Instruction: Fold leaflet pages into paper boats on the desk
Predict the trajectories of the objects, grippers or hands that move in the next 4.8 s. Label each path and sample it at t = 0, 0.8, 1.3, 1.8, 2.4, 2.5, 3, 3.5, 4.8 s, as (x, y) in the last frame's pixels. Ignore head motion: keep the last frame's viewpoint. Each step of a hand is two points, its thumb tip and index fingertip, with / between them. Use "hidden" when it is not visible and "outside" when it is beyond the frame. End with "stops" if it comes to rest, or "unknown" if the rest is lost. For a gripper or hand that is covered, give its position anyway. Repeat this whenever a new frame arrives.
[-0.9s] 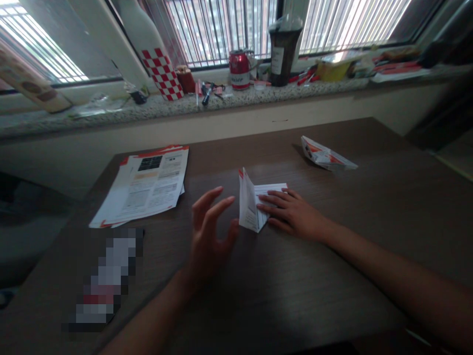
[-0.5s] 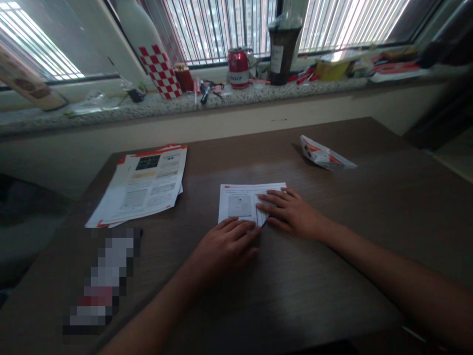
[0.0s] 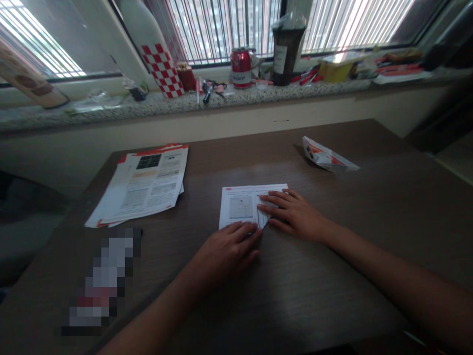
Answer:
right hand: (272, 221)/(258, 208) (271, 221)/(258, 208) (272, 222)/(257, 208) (272, 222)/(257, 209) (272, 222)/(257, 210) (272, 221)/(257, 209) (271, 220)/(268, 212) (270, 225)/(272, 224) (275, 196)/(271, 185)

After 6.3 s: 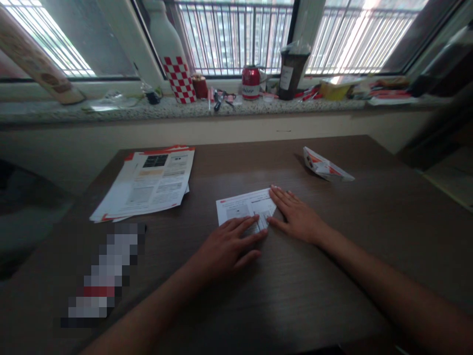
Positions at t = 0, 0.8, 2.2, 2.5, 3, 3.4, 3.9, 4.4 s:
left hand: (258, 254)/(267, 233) (252, 252)/(266, 238) (235, 251)/(247, 236) (235, 243)/(246, 232) (234, 238)/(236, 221) (224, 251)/(236, 237) (242, 214)/(244, 205) (244, 208)/(247, 203)
right hand: (269, 220)/(268, 190) (272, 225)/(260, 211) (270, 228)/(260, 219) (270, 233)/(258, 222) (269, 241)/(259, 231) stops

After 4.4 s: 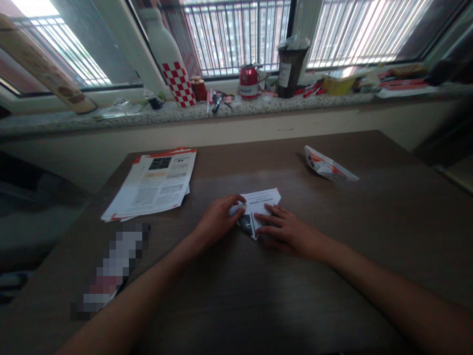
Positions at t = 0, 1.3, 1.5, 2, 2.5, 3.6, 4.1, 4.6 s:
left hand: (242, 209)/(246, 204) (247, 251)/(256, 229) (247, 252)/(256, 229) (248, 253)/(256, 228) (249, 253)/(256, 230) (249, 252)/(258, 227) (246, 252)/(255, 227) (243, 255)/(253, 233)
right hand: (268, 244)/(256, 234) (262, 228)/(254, 217) (263, 229)/(251, 215) (263, 229)/(251, 215) (262, 229)/(249, 214) (263, 229)/(249, 216) (258, 228)/(248, 216) (257, 234)/(249, 216)

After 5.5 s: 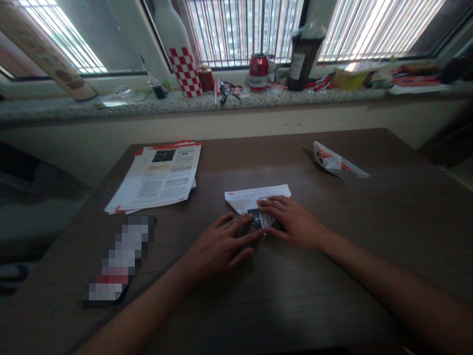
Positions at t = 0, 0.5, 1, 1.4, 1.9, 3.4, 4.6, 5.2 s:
left hand: (252, 251)/(266, 232) (254, 253)/(266, 236) (249, 249)/(260, 229) (242, 240)/(255, 225) (237, 233)/(249, 221) (228, 229)/(234, 206) (233, 233)/(243, 216) (242, 237)/(248, 217)

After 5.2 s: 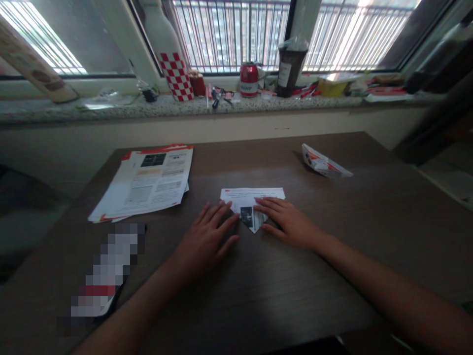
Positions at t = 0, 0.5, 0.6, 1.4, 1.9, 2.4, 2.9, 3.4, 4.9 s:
folded white and orange leaflet page: (253, 205) (252, 207) (251, 211) (249, 222) (251, 222) (250, 222) (249, 223) (249, 222) (261, 226)
left hand: (238, 239)/(243, 219) (243, 240)/(250, 218) (241, 236)/(246, 215) (248, 246)/(249, 217) (248, 244)/(251, 222) (242, 238)/(248, 229) (234, 231)/(238, 228) (234, 224)/(242, 216) (255, 256)/(257, 227)
right hand: (262, 229)/(253, 208) (267, 235)/(256, 218) (266, 243)/(254, 226) (269, 236)/(260, 222) (269, 239)/(261, 224) (269, 230)/(261, 225) (267, 223)/(262, 222) (264, 217)/(258, 214) (271, 231)/(257, 222)

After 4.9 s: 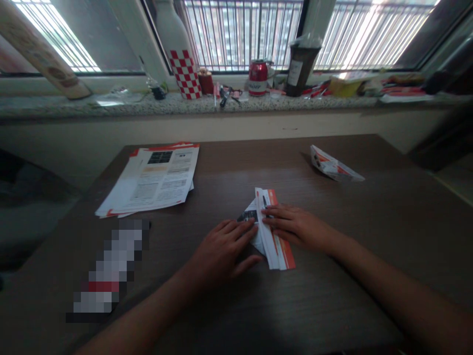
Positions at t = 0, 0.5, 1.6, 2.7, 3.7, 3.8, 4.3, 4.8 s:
left hand: (259, 259)/(262, 229) (257, 256)/(262, 227) (260, 252)/(266, 224) (261, 250)/(265, 225) (253, 236)/(260, 218) (252, 236)/(260, 218) (251, 234)/(260, 217) (255, 232)/(260, 218)
right hand: (276, 234)/(261, 224) (277, 238)/(261, 227) (278, 234)/(263, 225) (269, 209)/(270, 211) (266, 205)/(266, 206) (265, 208)/(265, 209) (267, 218)/(268, 217) (273, 240)/(274, 239)

